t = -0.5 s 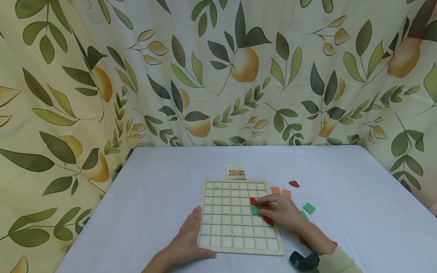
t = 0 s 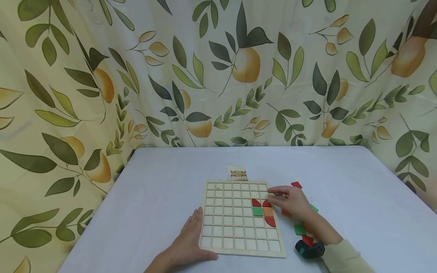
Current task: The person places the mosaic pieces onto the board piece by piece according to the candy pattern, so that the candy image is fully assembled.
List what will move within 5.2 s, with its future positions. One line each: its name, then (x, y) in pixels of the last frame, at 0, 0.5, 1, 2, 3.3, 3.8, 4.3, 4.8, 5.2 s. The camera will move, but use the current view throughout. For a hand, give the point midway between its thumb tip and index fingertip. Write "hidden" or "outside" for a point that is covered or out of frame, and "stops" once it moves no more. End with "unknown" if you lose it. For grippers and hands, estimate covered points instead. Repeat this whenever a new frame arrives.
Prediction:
red quarter-circle tile: (296, 184) (296, 184) (296, 184) (295, 184) (290, 188) (278, 196) (266, 210) (261, 218) (260, 220)
right hand: (275, 194) (285, 186) (294, 182) (303, 181) (298, 185) (284, 195) (271, 208) (265, 218) (266, 220)

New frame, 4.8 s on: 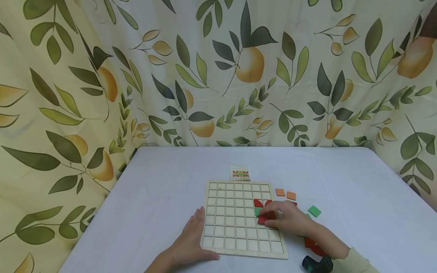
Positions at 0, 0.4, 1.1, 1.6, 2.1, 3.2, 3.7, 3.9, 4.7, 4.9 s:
right hand: (268, 219) (268, 220) (268, 220) (267, 220) (267, 220) (293, 204) (298, 199) (298, 196) stops

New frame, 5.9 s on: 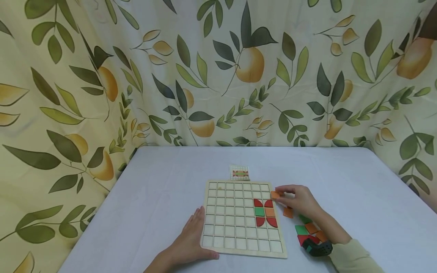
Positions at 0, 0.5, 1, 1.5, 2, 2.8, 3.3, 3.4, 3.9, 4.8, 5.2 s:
orange square tile: (275, 195) (265, 196) (254, 199) (249, 200) stops
right hand: (283, 193) (271, 195) (260, 198) (256, 199) (256, 200) (256, 201) (264, 201) (267, 201) (281, 203) (310, 207) (319, 210)

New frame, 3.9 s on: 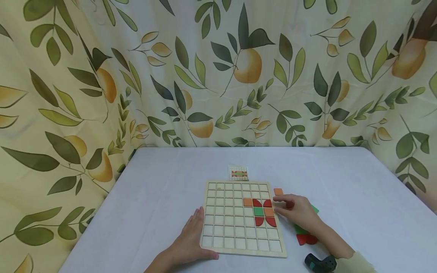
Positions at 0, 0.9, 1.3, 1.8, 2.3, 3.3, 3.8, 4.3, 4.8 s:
green square tile: (315, 209) (315, 209) (312, 209) (312, 210) (312, 209) (288, 208) (276, 206) (264, 208) (256, 210)
right hand: (280, 203) (308, 206) (317, 210) (319, 211) (318, 210) (294, 207) (283, 206) (271, 207) (263, 210)

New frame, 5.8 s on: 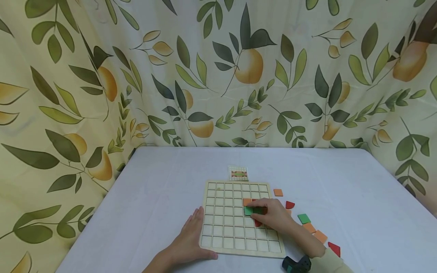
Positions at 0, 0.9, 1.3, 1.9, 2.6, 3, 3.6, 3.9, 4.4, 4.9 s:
right hand: (255, 210) (255, 210) (255, 210) (258, 208) (272, 199) (278, 194) (282, 190) (284, 189) stops

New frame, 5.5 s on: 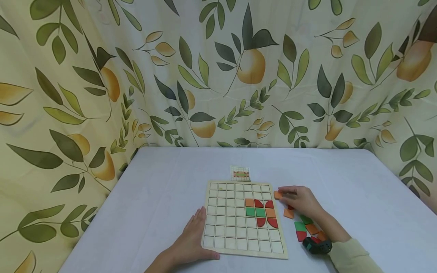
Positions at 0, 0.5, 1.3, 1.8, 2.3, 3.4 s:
orange square tile: (278, 195) (274, 198) (260, 210) (256, 215) (253, 219) (251, 221)
right hand: (286, 193) (281, 196) (268, 209) (262, 214) (260, 218) (258, 220)

